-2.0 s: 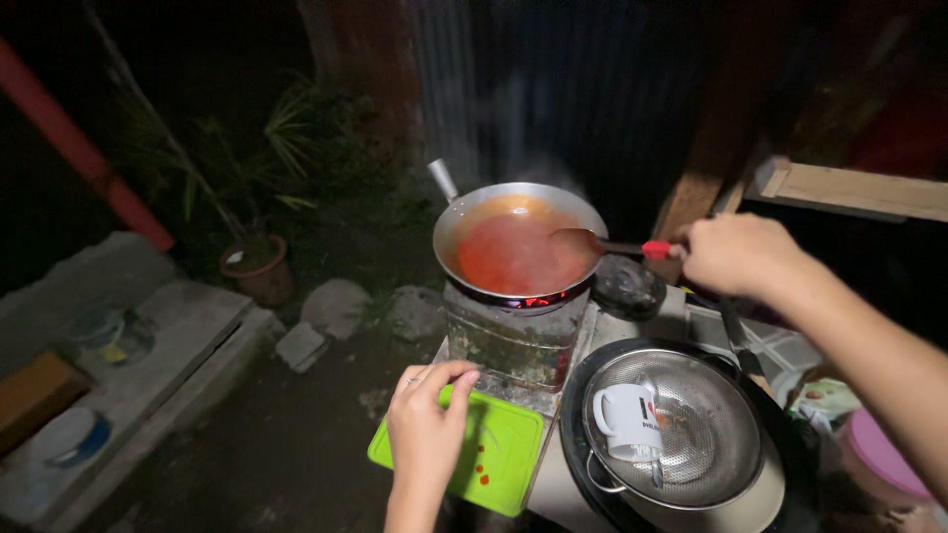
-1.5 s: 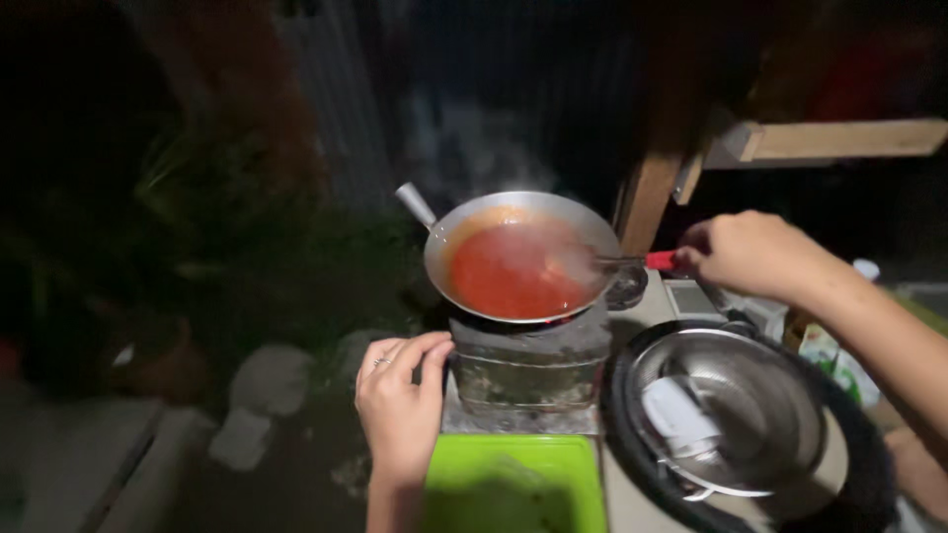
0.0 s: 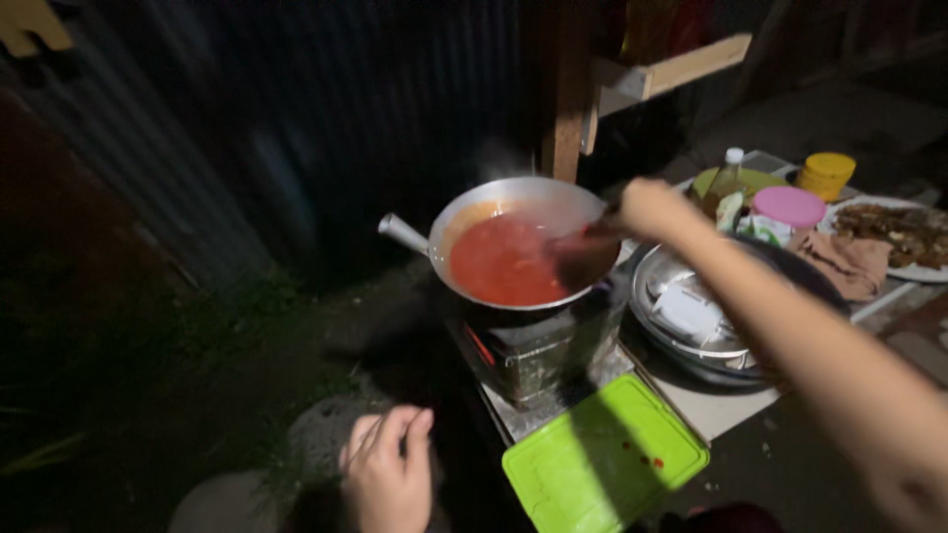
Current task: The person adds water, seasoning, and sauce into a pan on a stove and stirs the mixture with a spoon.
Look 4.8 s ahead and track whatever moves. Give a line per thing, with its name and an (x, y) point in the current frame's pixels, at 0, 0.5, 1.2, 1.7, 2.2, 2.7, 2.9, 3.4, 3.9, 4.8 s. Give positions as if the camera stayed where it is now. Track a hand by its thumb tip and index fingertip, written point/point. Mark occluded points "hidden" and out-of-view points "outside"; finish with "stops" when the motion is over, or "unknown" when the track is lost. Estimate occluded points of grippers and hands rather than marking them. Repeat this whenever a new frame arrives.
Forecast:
ladle with red and black handle: (588, 234) (580, 258) (567, 244) (572, 252) (592, 233) (599, 224) (562, 244) (587, 239) (606, 224) (573, 223)
left hand: (424, 418)/(419, 425) (475, 376)/(473, 356) (445, 387)/(445, 376) (441, 408)/(446, 373) (453, 403)/(455, 375) (455, 406)/(454, 381) (458, 408)/(455, 383) (457, 417)/(457, 391) (461, 414)/(460, 387) (476, 396)/(468, 375)
right hand: (593, 236)/(626, 226) (608, 249)/(627, 243) (585, 244)/(607, 232) (586, 245)/(597, 232) (596, 228)/(631, 217) (597, 230)/(627, 216) (581, 241)/(599, 230) (600, 233)/(618, 224) (614, 223)/(644, 211) (590, 225)/(628, 208)

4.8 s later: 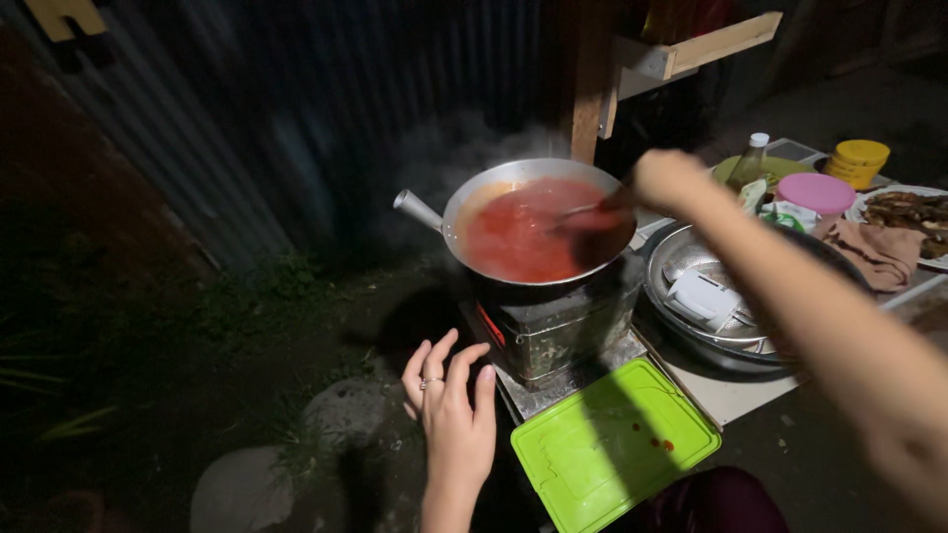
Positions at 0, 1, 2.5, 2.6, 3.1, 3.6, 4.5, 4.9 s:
ladle with red and black handle: (597, 207) (600, 186) (641, 198) (650, 213) (630, 268) (623, 191) (609, 245) (621, 202)
right hand: (614, 210)/(655, 194) (652, 190)/(654, 181) (691, 224)/(676, 202) (704, 240)/(692, 214) (687, 246)/(688, 261) (661, 218)/(670, 198) (666, 237)/(664, 243) (666, 216)/(675, 202)

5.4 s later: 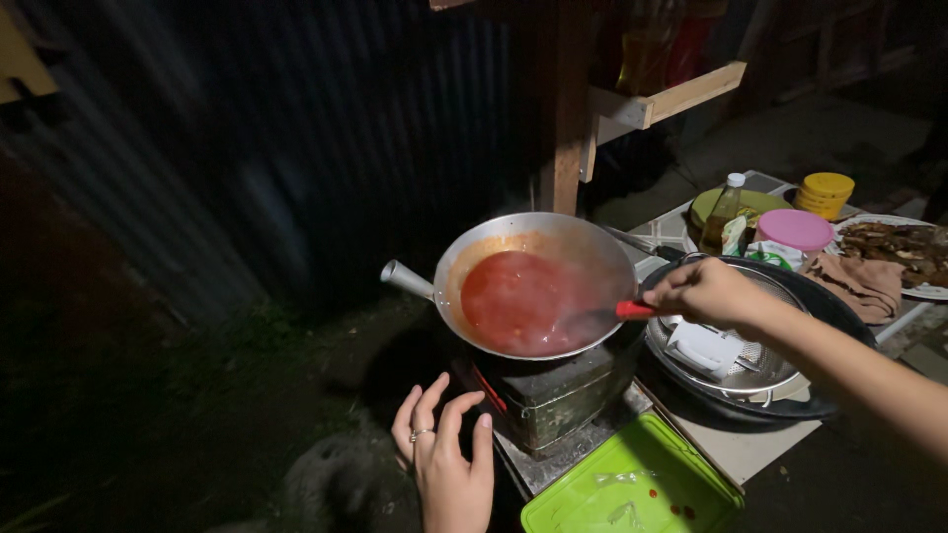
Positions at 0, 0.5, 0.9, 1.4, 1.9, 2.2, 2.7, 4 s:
ladle with red and black handle: (609, 312) (587, 268) (590, 235) (549, 256) (601, 288) (631, 238) (596, 295) (576, 292)
left hand: (487, 422)/(478, 399) (489, 421)/(482, 401) (487, 420)/(479, 400) (487, 425)/(479, 405) (489, 425)/(480, 406) (491, 425)/(483, 406) (491, 427)/(484, 405) (510, 398)/(486, 360)
right hand: (647, 294)/(655, 304) (645, 259)/(643, 265) (636, 248)/(638, 232) (599, 280)/(586, 255) (686, 286)/(642, 272) (671, 268)/(676, 250) (652, 269)/(649, 281) (628, 280)/(633, 289)

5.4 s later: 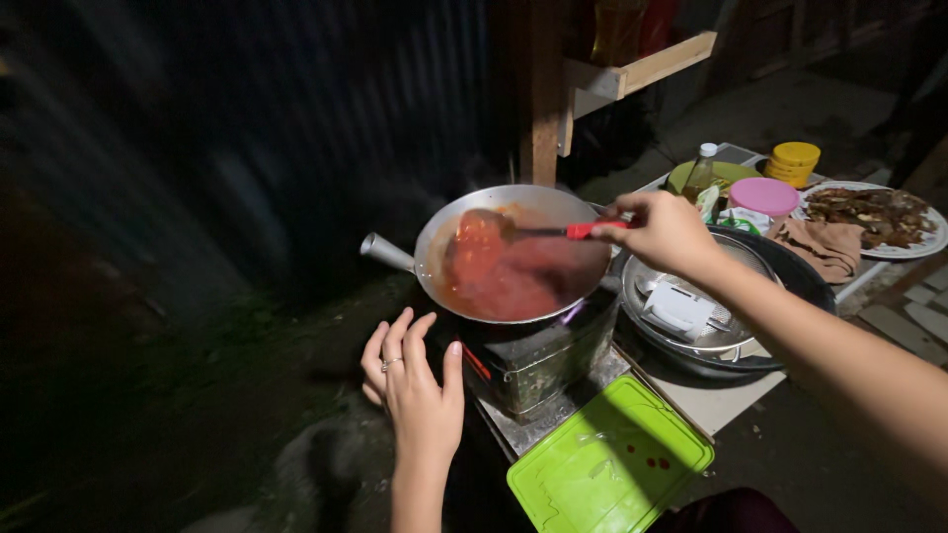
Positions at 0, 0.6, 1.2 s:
ladle with red and black handle: (554, 231) (584, 262) (552, 230)
right hand: (597, 236)/(611, 224) (618, 248)/(625, 251) (599, 218)/(604, 219)

